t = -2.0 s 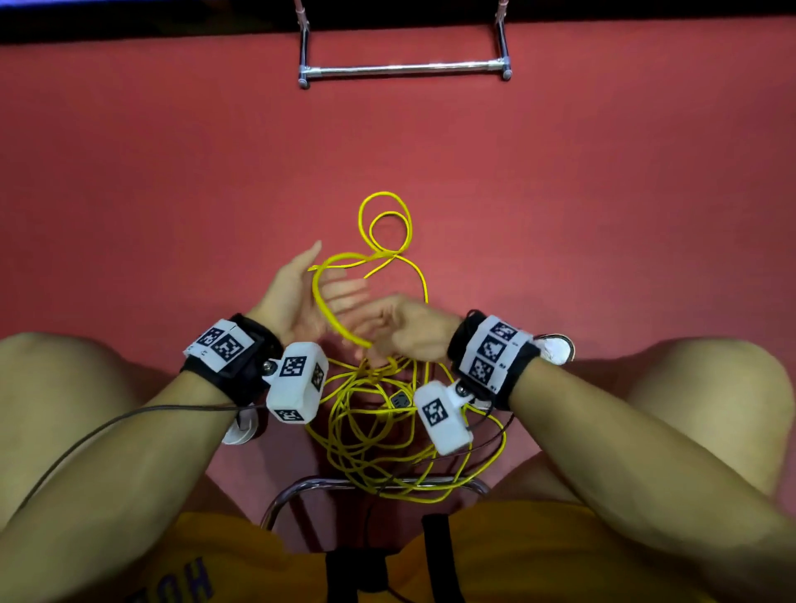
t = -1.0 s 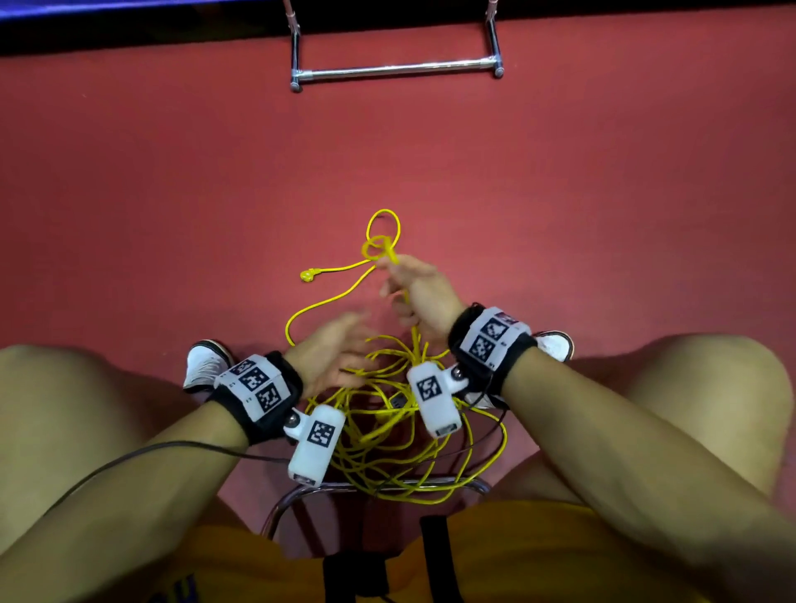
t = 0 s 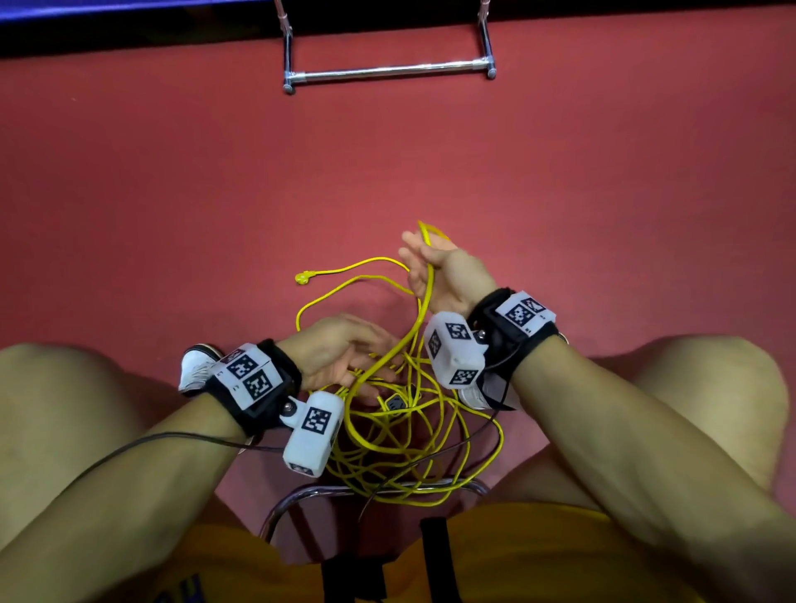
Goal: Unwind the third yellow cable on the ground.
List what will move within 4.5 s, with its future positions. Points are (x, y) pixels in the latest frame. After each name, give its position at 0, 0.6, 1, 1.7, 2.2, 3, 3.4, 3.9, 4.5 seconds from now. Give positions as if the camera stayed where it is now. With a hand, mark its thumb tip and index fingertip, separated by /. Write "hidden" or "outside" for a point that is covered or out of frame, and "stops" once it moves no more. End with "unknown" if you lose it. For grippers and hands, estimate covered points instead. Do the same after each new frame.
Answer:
left hand: (389, 341)/(405, 350) (357, 277)/(374, 282) (382, 321)/(394, 342) (297, 246)/(311, 254) (398, 314)/(396, 342) (391, 346)/(419, 301) (379, 367)/(403, 344) (299, 239)/(332, 258) (393, 324)/(393, 339)
right hand: (417, 251)/(415, 233) (392, 283)/(375, 286) (457, 275)/(455, 270) (373, 311)/(364, 317) (413, 255)/(408, 246) (412, 246)/(386, 279) (455, 247)/(445, 234) (346, 330)/(336, 337) (408, 281)/(400, 280)

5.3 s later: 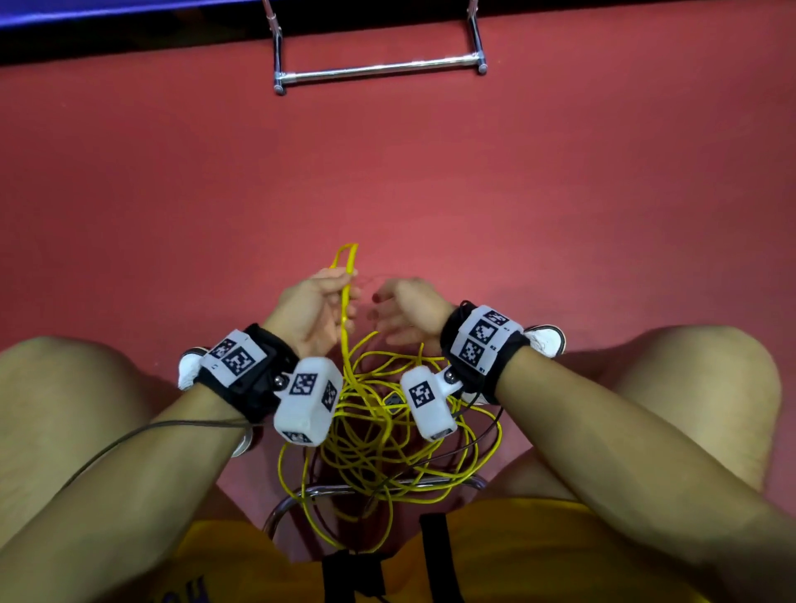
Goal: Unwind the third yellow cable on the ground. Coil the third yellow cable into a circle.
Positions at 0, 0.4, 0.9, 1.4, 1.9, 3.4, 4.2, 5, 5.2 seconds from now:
long yellow power cable: (376, 413) (387, 415) (382, 418) (361, 434) (356, 474) (342, 483) (347, 467) (348, 388) (350, 385)
left hand: (353, 280)/(357, 275) (391, 348)/(406, 338) (308, 253)/(307, 303) (192, 228)/(198, 276) (190, 210)/(157, 168) outside (335, 201)/(267, 221) (223, 115)/(220, 166) (201, 139)/(201, 183)
right hand: (378, 294)/(369, 303) (428, 261)/(421, 253) (371, 279)/(371, 289) (384, 286)/(416, 318) (402, 261)/(406, 282) (255, 173)/(291, 170) (329, 120)/(392, 110) (371, 223)/(398, 253) (379, 255)/(395, 272)

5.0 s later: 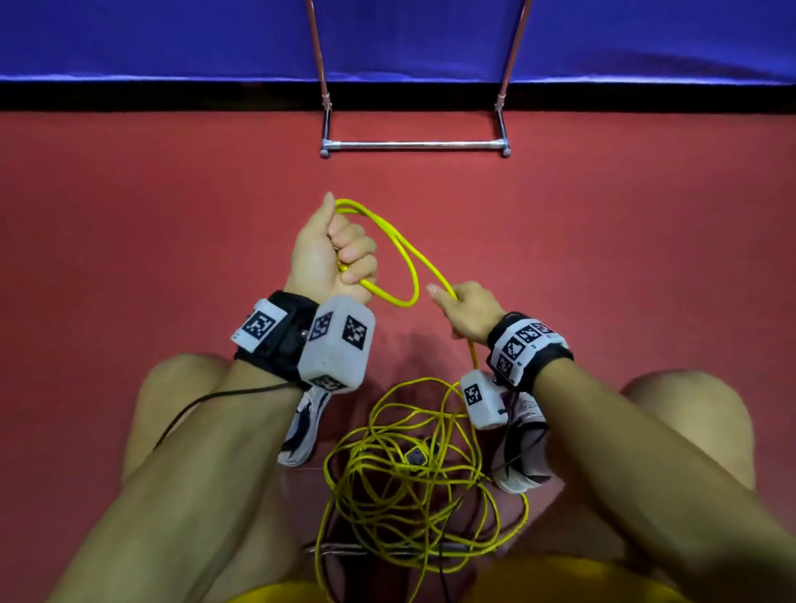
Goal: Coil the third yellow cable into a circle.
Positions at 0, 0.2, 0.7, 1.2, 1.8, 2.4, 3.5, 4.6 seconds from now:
long yellow power cable: (405, 441) (403, 438) (421, 447) (432, 448) (431, 447) (435, 438) (450, 431) (423, 441)
left hand: (333, 195)/(332, 237) (304, 209)/(304, 247) (299, 220)/(318, 251) (346, 221)/(345, 240) (394, 248)/(396, 252) (439, 306)/(431, 317) (459, 285)/(442, 306) (304, 206)/(335, 204)
right hand: (428, 286)/(450, 315) (428, 314)/(442, 332) (429, 346)/(436, 345) (431, 369)/(413, 364) (431, 355)/(410, 352) (420, 365)/(441, 350) (461, 277)/(459, 293) (423, 351)/(425, 343)

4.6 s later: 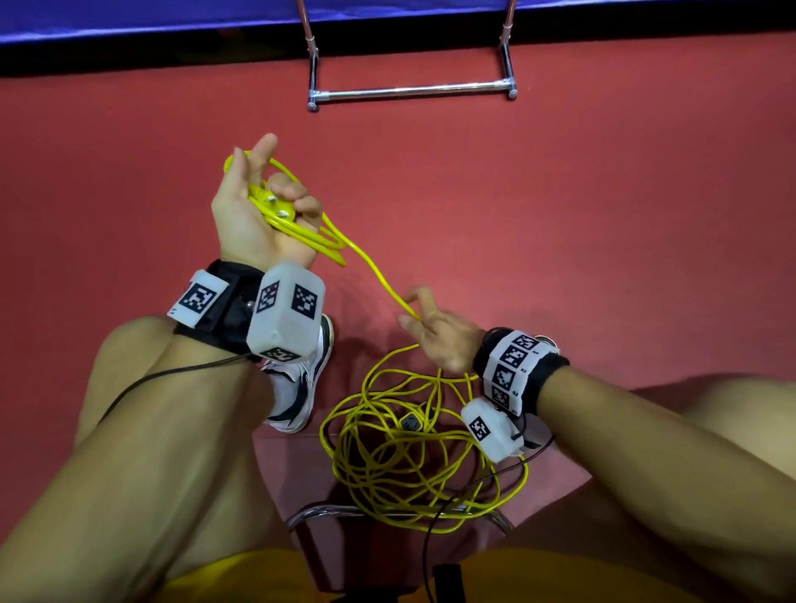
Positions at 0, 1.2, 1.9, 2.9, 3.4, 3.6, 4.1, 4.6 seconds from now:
long yellow power cable: (398, 410) (426, 410) (411, 397) (399, 408) (421, 407) (427, 404) (413, 393) (402, 397)
left hand: (245, 150)/(281, 145) (455, 285)/(423, 304) (403, 210)/(402, 231) (347, 178)/(328, 202) (420, 233)/(403, 280) (443, 259)/(426, 302) (395, 218)/(369, 229) (312, 167)/(298, 189)
right hand: (402, 314)/(407, 306) (416, 297)/(450, 290) (430, 278)/(449, 304) (398, 342)/(400, 336) (397, 309)/(433, 314) (422, 272)/(476, 277) (430, 246)/(450, 279) (421, 337)/(433, 360)

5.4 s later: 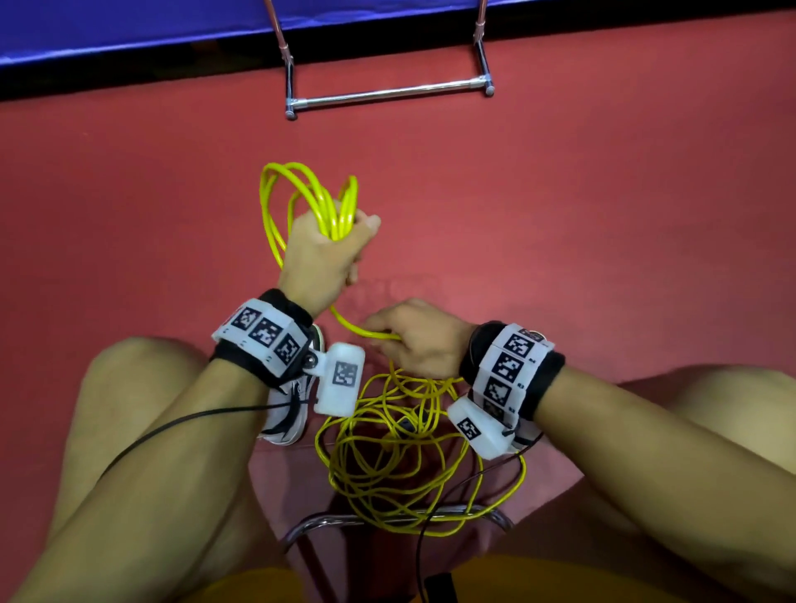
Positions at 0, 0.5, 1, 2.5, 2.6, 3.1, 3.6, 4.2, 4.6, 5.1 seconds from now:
long yellow power cable: (398, 408) (416, 410) (409, 377) (403, 408) (406, 408) (409, 410) (404, 375) (402, 379) (406, 377) (400, 376)
left hand: (371, 220)/(363, 234) (398, 230)/(410, 308) (390, 260)/(363, 261) (398, 258)/(379, 279) (392, 237)/(387, 299) (420, 316)/(428, 311) (381, 284)/(382, 275) (335, 236)/(328, 231) (341, 236)/(326, 239) (364, 231)/(368, 244)
right hand: (377, 346)/(378, 348) (419, 298)/(402, 278) (466, 239)/(466, 232) (396, 327)/(373, 308) (406, 311)/(391, 279) (452, 249)/(440, 234) (448, 233)/(454, 220) (449, 269)/(418, 248) (450, 215)/(444, 207) (417, 247)/(403, 233)

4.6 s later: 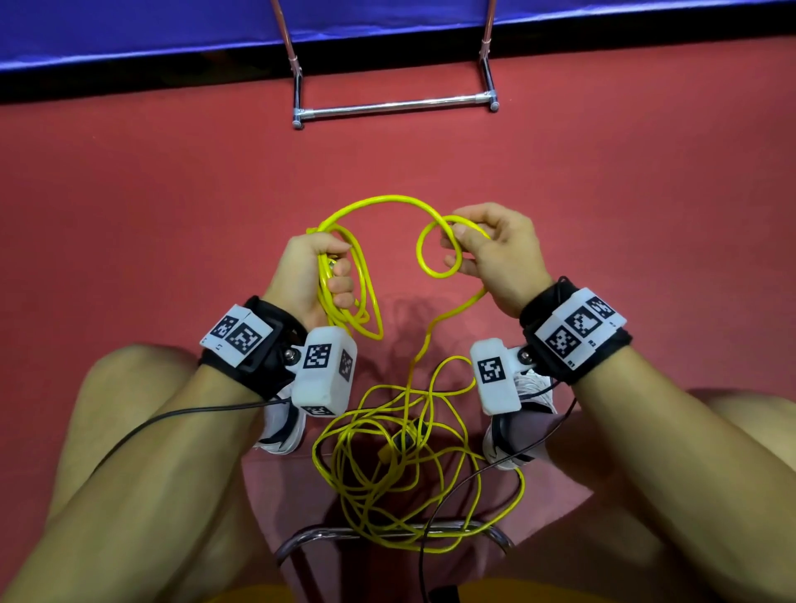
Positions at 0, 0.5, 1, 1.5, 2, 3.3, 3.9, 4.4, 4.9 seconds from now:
long yellow power cable: (408, 392) (402, 390) (411, 392) (416, 390) (408, 390) (388, 368) (399, 365) (385, 350) (384, 363)
left hand: (347, 249)/(332, 252) (370, 244)/(373, 258) (390, 239)/(404, 265) (356, 223)/(345, 250) (343, 248)/(343, 250) (380, 256)/(388, 287) (370, 274)/(371, 280) (358, 263)/(360, 272) (338, 265)/(346, 272)
right hand: (456, 231)/(450, 223) (422, 262)/(408, 248) (398, 314)/(370, 274) (369, 323)/(381, 317) (436, 226)/(445, 264) (388, 285)/(381, 281) (502, 227)/(496, 224) (416, 296)/(398, 251) (434, 257)/(464, 275)

